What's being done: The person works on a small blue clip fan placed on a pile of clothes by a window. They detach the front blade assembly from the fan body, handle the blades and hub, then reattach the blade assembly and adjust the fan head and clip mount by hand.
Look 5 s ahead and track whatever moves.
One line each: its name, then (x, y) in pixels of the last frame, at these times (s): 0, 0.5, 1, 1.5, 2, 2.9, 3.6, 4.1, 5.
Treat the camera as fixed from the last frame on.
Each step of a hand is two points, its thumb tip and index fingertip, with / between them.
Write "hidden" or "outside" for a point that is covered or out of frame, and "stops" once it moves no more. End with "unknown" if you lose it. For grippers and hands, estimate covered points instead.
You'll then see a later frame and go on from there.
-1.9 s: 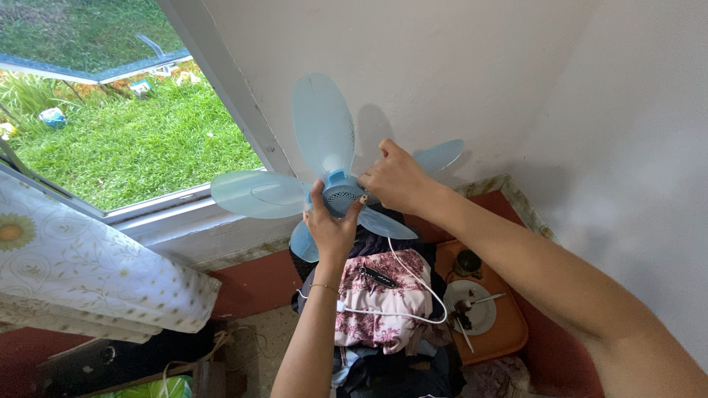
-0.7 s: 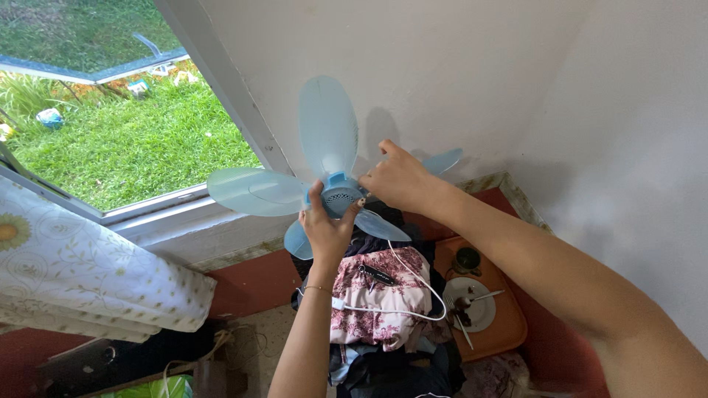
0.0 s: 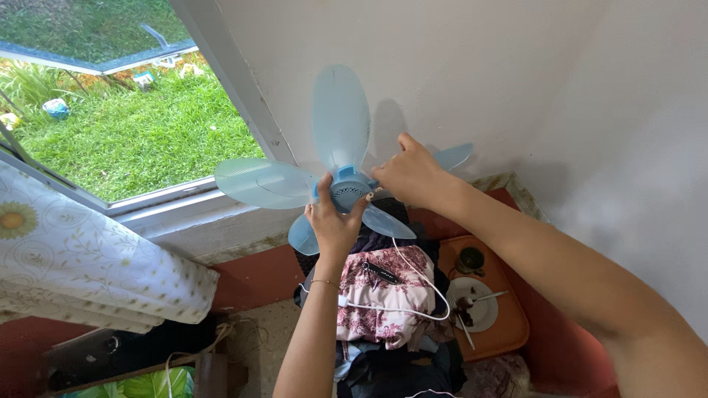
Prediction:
small blue clip fan: (348, 190) (352, 190) (357, 187) (360, 188) stops
left hand: (369, 197)/(331, 175) (372, 199)/(335, 176) (376, 195)/(336, 173) (379, 195)/(341, 171) (377, 197)/(340, 174) (378, 196)/(341, 175) (382, 194)/(344, 170) (381, 195)/(344, 174) (381, 196)/(343, 175)
right hand: (383, 187)/(388, 180) (394, 182)/(394, 183) (404, 180)/(395, 178) (402, 181)/(392, 180) (400, 185)/(390, 182) (406, 183)/(390, 178) (409, 186)/(395, 175) (401, 180)/(391, 174) (396, 180)/(394, 179)

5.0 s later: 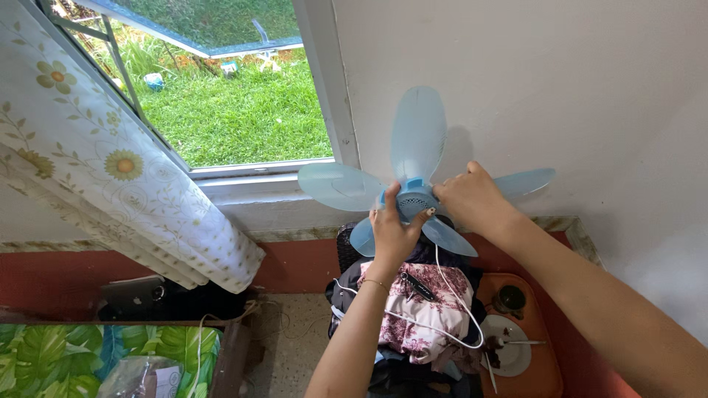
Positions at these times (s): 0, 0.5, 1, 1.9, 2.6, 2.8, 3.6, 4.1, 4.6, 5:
right hand: (449, 199)/(447, 198) (452, 200)/(448, 198) (455, 198)/(450, 196) (457, 194)/(452, 192) (463, 195)/(452, 193) stops

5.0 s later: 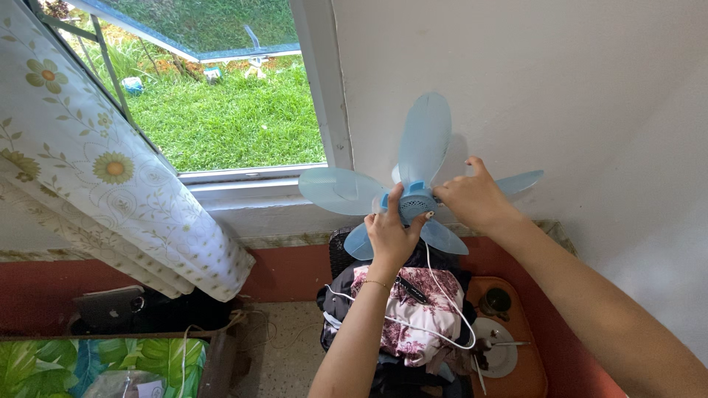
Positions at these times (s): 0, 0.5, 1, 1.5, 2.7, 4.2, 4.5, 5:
left hand: (427, 215)/(399, 186) (428, 214)/(401, 184) (429, 215)/(401, 185) (427, 216)/(400, 185) (427, 216)/(400, 186) (416, 213)/(398, 187) (417, 213)/(400, 185) (411, 219)/(400, 189)
right hand: (453, 197)/(442, 196) (456, 200)/(446, 199) (454, 201)/(446, 200) (453, 204)/(446, 197) (449, 200)/(442, 197) (455, 211)/(445, 200) (455, 213)/(448, 202) (461, 203)/(452, 202)

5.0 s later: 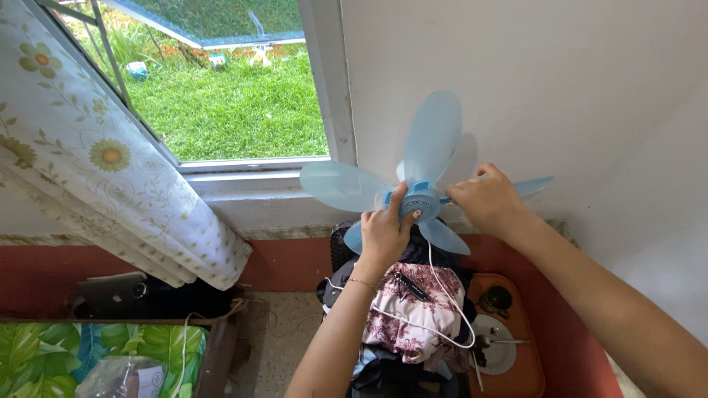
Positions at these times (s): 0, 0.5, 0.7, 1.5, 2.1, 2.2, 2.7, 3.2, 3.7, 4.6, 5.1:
small blue clip fan: (420, 202) (422, 202) (425, 201) (423, 202) (420, 198) (419, 200) (415, 199) (416, 198) (415, 197) (374, 212) (355, 230)
black folding multi-tool: (412, 286) (412, 286) (412, 286) (412, 286) (412, 286) (412, 286) (412, 286) (412, 286) (412, 286) (403, 284) (450, 246)
left hand: (414, 214)/(404, 184) (418, 212)/(406, 180) (420, 212)/(412, 181) (418, 212)/(408, 180) (414, 210)/(410, 175) (415, 209)/(410, 174) (410, 210)/(404, 175) (409, 207)/(406, 174) (409, 208)/(399, 174) (369, 224)/(355, 197) (350, 245)/(333, 225)
right hand: (466, 199)/(457, 198) (467, 199)/(455, 198) (468, 200)/(454, 197) (460, 201)/(451, 197) (457, 210)/(444, 195) (456, 210)/(443, 194) (452, 210)/(439, 193) (454, 208)/(440, 194) (433, 271)/(431, 261) (390, 287)/(397, 273) (432, 253)/(440, 244)

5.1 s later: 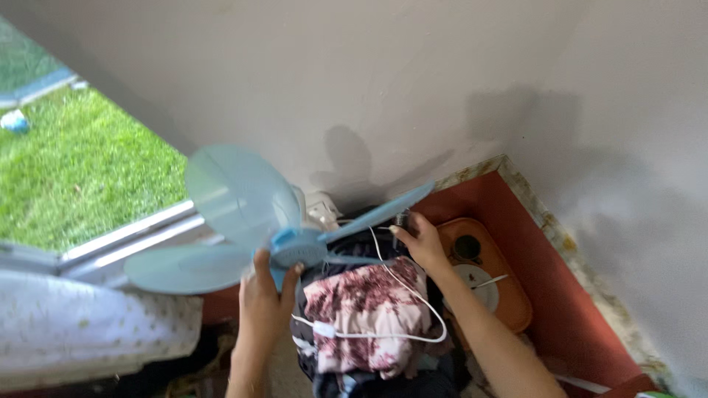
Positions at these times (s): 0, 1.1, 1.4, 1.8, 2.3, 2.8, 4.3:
small blue clip fan: (297, 248) (255, 274) (255, 279) (254, 272) (265, 261) (256, 262) (246, 271)
black folding multi-tool: (403, 221) (324, 240) (327, 243) (327, 227) (333, 221) hidden (317, 229)
left hand: (296, 267)/(270, 253) (259, 301)/(232, 283) (259, 306)/(231, 289) (260, 295)/(218, 276) (271, 281)/(241, 265) (260, 287)/(230, 268) (249, 295)/(218, 273)
right hand: (390, 228)/(396, 214) (331, 245)/(324, 234) (331, 250)/(324, 239) (324, 243)/(323, 223) (327, 227)/(323, 221) (320, 240)/(317, 227) (313, 240)/(310, 229)

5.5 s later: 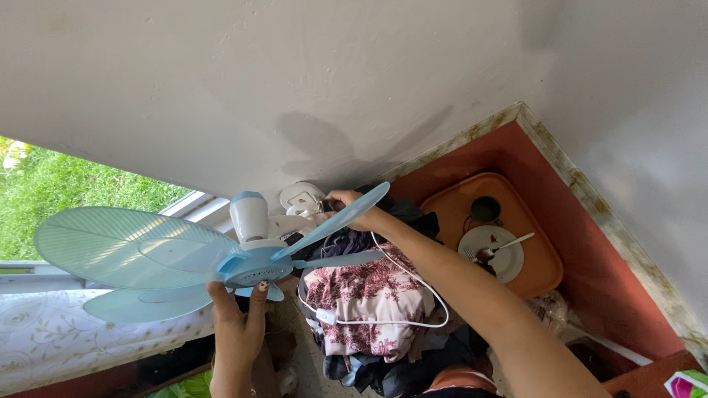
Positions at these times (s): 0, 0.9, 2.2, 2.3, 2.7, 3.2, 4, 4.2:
small blue clip fan: (257, 264) (255, 266) (275, 247) (278, 243) (283, 233) (274, 235) (271, 246) (275, 244)
black folding multi-tool: (331, 205) (326, 213) (338, 201) (342, 193) hidden hidden (340, 200) (336, 197)
left hand: (262, 284)/(230, 268) (260, 286)/(229, 269) (280, 271)/(249, 255) (286, 266)/(253, 252) (290, 252)/(250, 232) (281, 257)/(240, 240) (279, 267)/(244, 250) (281, 265)/(246, 253)
right hand: (322, 218)/(324, 207) (327, 222)/(320, 208) (334, 211)/(332, 205) (336, 204)/(335, 198) (339, 202)/(336, 192) (334, 204)/(330, 191) (329, 198)/(332, 198) (327, 206)/(325, 199)

